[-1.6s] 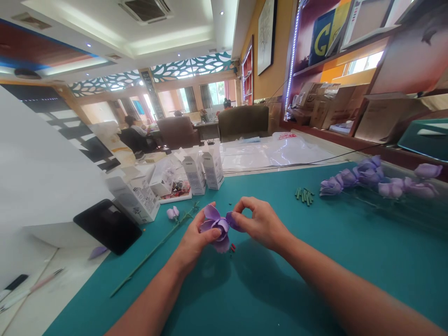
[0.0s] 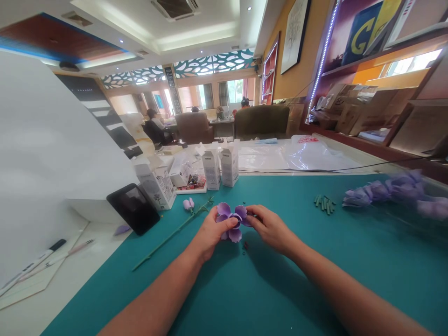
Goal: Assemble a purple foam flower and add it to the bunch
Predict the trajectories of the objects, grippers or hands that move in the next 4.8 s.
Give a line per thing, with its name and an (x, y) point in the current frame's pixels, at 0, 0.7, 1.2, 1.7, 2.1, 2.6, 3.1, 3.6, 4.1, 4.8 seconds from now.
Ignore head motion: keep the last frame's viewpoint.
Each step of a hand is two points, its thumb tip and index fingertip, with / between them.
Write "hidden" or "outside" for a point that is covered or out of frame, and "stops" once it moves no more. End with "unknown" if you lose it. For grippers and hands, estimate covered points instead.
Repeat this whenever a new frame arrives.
purple foam flower head: (232, 221) (232, 222) (232, 219) (232, 219) (232, 219) (232, 219) (226, 213) (223, 210) (239, 221) (252, 213)
green stem with purple bud: (179, 229) (179, 229) (179, 229) (179, 229) (179, 229) (179, 229) (179, 229) (179, 229) (179, 229) (206, 201)
left hand: (240, 218)/(231, 212) (241, 218)/(233, 212) (236, 214)/(230, 210) (236, 215)/(231, 209) (220, 202)/(231, 209) (219, 204)/(231, 207) (228, 209)/(225, 203) (229, 219)/(218, 193) (241, 235)/(232, 197) (210, 201)/(207, 199)
right hand: (247, 216)/(240, 215) (245, 219)/(238, 216) (242, 233)/(236, 210) (239, 237)/(236, 205) (240, 234)/(237, 205) (238, 234)/(238, 203) (243, 210)/(239, 210) (238, 207)/(227, 215) (246, 206)/(232, 214) (258, 199)/(253, 204)

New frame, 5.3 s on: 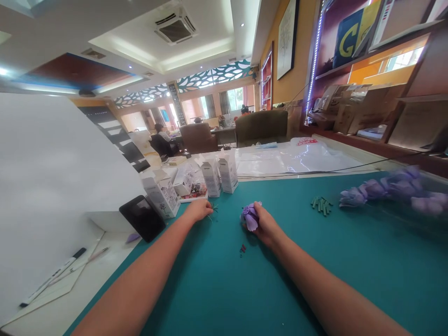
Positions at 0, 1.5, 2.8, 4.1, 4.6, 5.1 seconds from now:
purple foam flower head: hidden (247, 220) (219, 157) (220, 193) (274, 196) (357, 206)
green stem with purple bud: (211, 212) (181, 239) (200, 216) (263, 225) (331, 232) outside
left hand: (214, 212)/(210, 214) (227, 223)/(226, 227) (214, 183)/(214, 192) (249, 222)/(247, 226) (290, 232)/(284, 235) (287, 245)/(280, 252)

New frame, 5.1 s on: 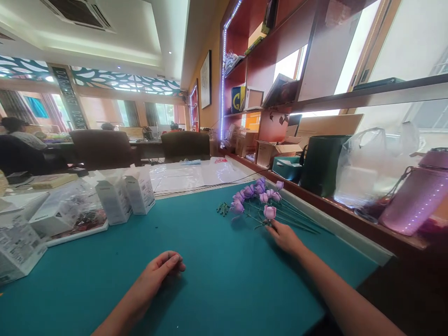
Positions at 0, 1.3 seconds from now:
right hand: (267, 227)/(263, 226) (274, 222)/(275, 226)

